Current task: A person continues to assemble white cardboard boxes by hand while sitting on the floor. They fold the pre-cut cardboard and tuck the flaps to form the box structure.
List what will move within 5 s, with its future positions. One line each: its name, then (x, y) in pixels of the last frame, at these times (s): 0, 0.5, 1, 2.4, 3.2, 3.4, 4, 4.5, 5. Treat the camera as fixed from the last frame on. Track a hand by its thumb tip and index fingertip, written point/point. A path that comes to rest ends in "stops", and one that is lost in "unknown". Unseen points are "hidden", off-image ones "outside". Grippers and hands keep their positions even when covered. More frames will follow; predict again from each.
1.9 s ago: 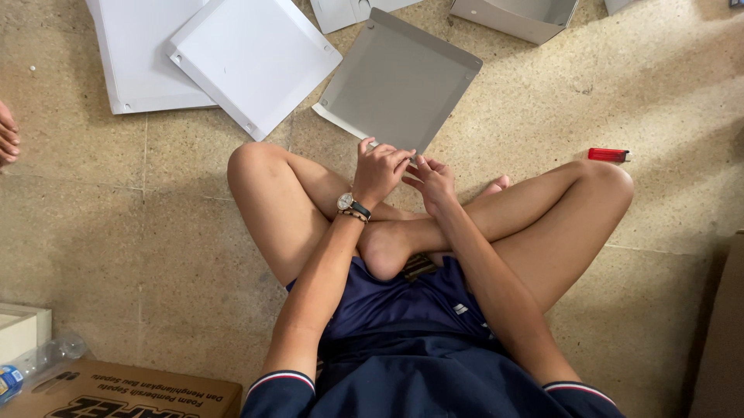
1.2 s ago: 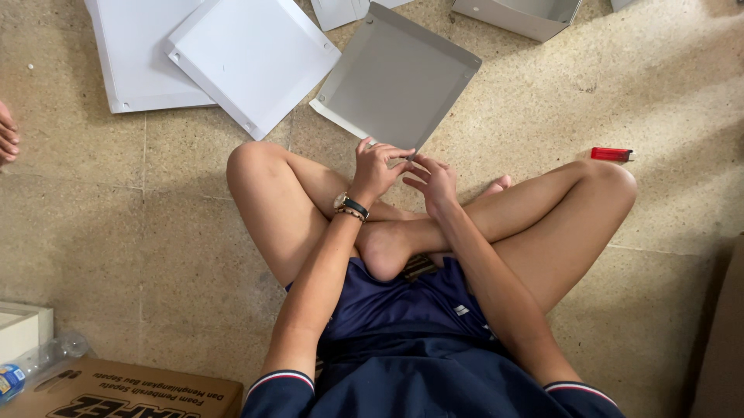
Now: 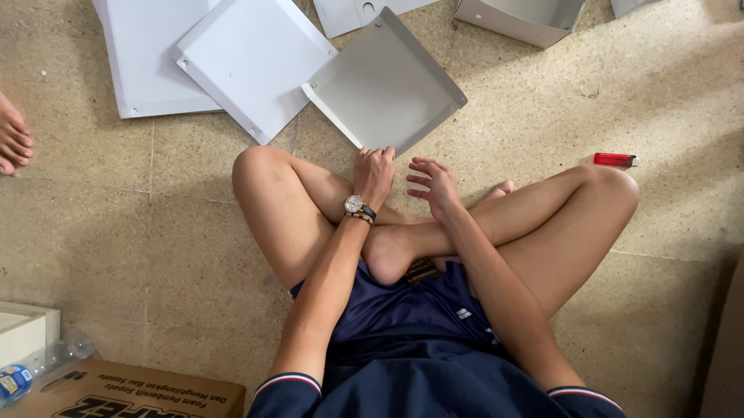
white cardboard box lid: (385, 84) (376, 91) (386, 100) (387, 102) (383, 87) (384, 87) (385, 84) (381, 81) (388, 81)
left hand: (388, 164)/(390, 162) (379, 161)/(384, 140) (404, 166)/(418, 161) (433, 159)/(434, 158) (429, 140)/(433, 138) (431, 145)/(434, 141) (430, 144)/(436, 139) (427, 144)/(435, 143) (438, 136)/(444, 131)
right hand: (421, 165)/(415, 159) (467, 149)/(471, 144) (441, 150)/(443, 151) (440, 153)/(442, 155) (437, 149)/(435, 149) (439, 148)/(435, 148) (437, 145)/(433, 145) (436, 145)/(432, 145) (445, 140)/(441, 137)

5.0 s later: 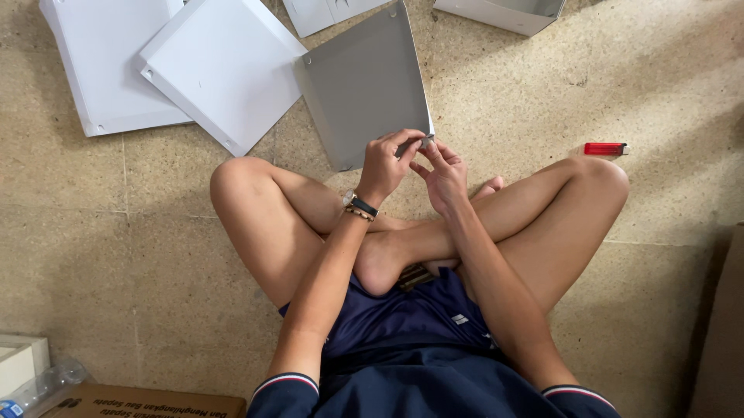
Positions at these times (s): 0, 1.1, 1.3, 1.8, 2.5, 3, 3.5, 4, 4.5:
white cardboard box lid: (364, 86) (381, 88) (382, 83) (401, 106) (382, 105) (383, 104) (381, 103) (381, 97) (381, 94)
left hand: (421, 142)/(426, 136) (428, 153)/(426, 147) (420, 158)/(420, 154) (407, 177)/(408, 183) (399, 177)/(400, 171) (408, 177)/(403, 177) (413, 175)/(408, 174) (410, 165)/(405, 161) (411, 165)/(410, 161)
right hand: (428, 143)/(425, 140) (443, 140)/(434, 150) (439, 144)/(432, 152) (442, 133)/(454, 139) (424, 163)/(431, 156) (415, 167)/(419, 163) (418, 162)/(418, 159) (415, 158)/(416, 151) (416, 154)/(420, 146)

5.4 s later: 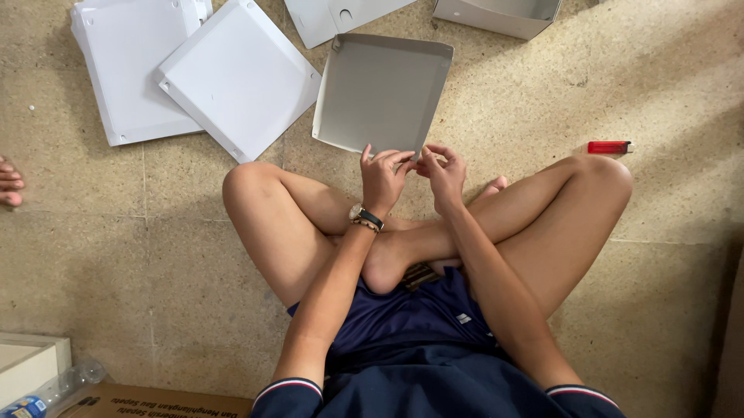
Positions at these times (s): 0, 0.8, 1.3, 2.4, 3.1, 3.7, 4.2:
white cardboard box lid: (381, 95) (376, 100) (378, 99) (374, 98) (379, 102) (372, 104) (368, 107)
left hand: (417, 161)/(415, 155) (395, 171)/(395, 171) (388, 173)/(391, 175) (381, 169)/(384, 170) (349, 158)/(353, 162) (410, 171)/(408, 163) (411, 165)/(408, 164)
right hand: (425, 149)/(427, 147) (424, 156)/(427, 147) (437, 153)/(440, 143) (414, 161)/(412, 157) (453, 149)/(469, 147) (423, 161)/(427, 155) (424, 161)/(420, 157)

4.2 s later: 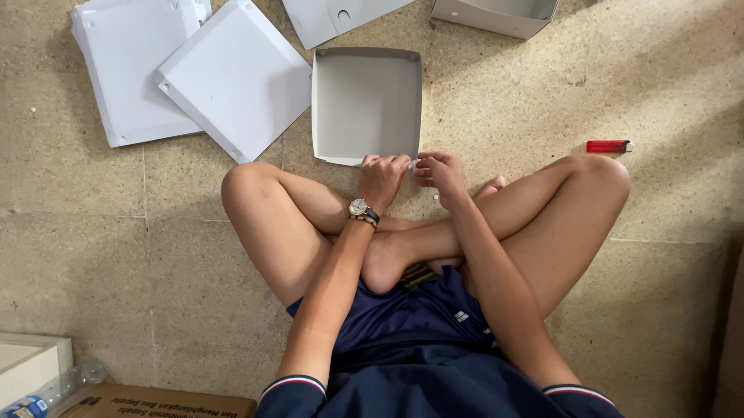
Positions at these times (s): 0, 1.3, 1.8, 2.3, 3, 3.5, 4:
white cardboard box lid: (366, 107) (360, 98) (359, 98) (354, 98) (366, 116) (381, 106) (383, 109)
left hand: (410, 164)/(407, 163) (413, 143)/(412, 138) (414, 144)/(418, 140) (418, 152)/(418, 139) (415, 170)/(416, 162) (416, 167)/(414, 165) (415, 172)/(411, 170)
right hand: (423, 161)/(419, 157) (418, 151)/(417, 146) (419, 150)/(418, 145) (433, 147)/(420, 147) (421, 171)/(420, 156) (420, 167)/(423, 164) (423, 175)/(422, 171)

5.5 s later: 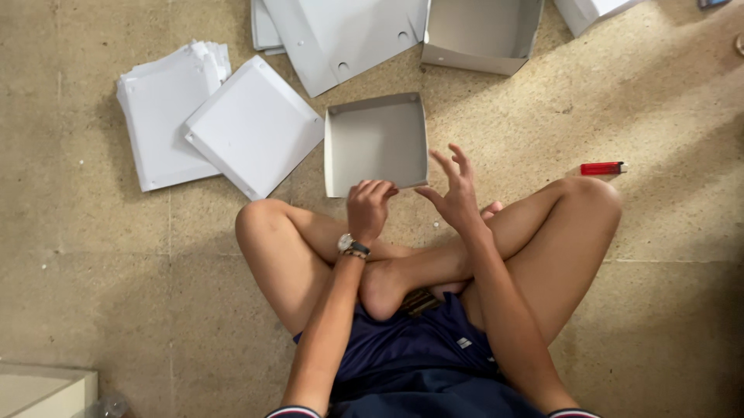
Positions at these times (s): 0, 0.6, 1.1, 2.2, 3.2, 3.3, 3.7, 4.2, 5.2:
white cardboard box lid: (375, 145) (442, 117) (584, 90) (457, 144) (407, 144) (406, 142) (403, 147) stops
white cardboard box base: (480, 33) (480, 33) (480, 33) (370, 154) (381, 199) stops
left hand: (399, 189)/(395, 190) (381, 144)/(382, 142) (458, 91)/(465, 43) (366, 195)/(371, 189) (362, 171)/(346, 165) (354, 165)/(343, 158) (358, 179)/(344, 170) (357, 178)/(341, 169) (364, 185)/(350, 174)
right hand: (415, 190)/(432, 151) (536, 143)/(511, 135) (613, 131)/(609, 121) (509, 145)/(512, 133) (446, 130)/(468, 111) (446, 134)/(469, 118) (442, 138)/(466, 118) (439, 145)/(470, 130) (443, 181)/(457, 176)

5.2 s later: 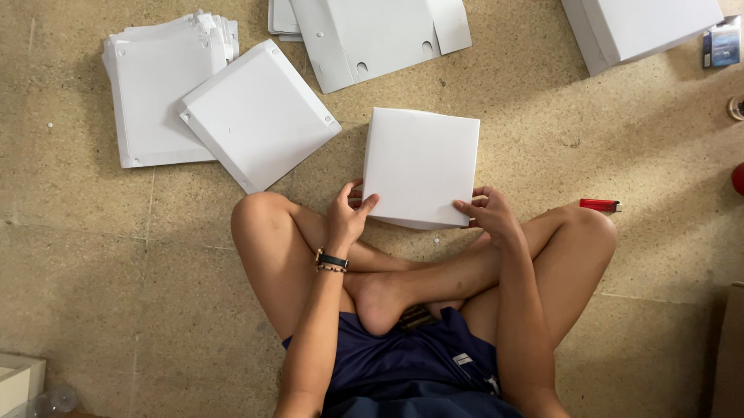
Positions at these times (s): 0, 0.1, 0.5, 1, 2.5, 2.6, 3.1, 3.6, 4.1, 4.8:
white cardboard box lid: (421, 166) (421, 167) (421, 177) (419, 178) (681, 5) outside outside outside outside outside
white cardboard box base: (416, 223) (416, 223) (416, 223) (416, 223) (638, 31) (645, 15) (635, 10) (624, 33) (606, 32) (599, 12)
left hand: (378, 195)/(362, 181) (379, 196)/(362, 181) (380, 208)/(362, 193) (383, 129)/(372, 127) (444, 170)/(430, 144) stops
right hand: (455, 200)/(467, 196) (456, 199)/(468, 195) (450, 213)/(465, 206) (461, 150)/(471, 140) (712, 9)/(689, 23) outside/(697, 18) outside/(683, 16) (694, 9)/(673, 28) (692, 17)/(677, 43) (418, 37)/(476, 17)

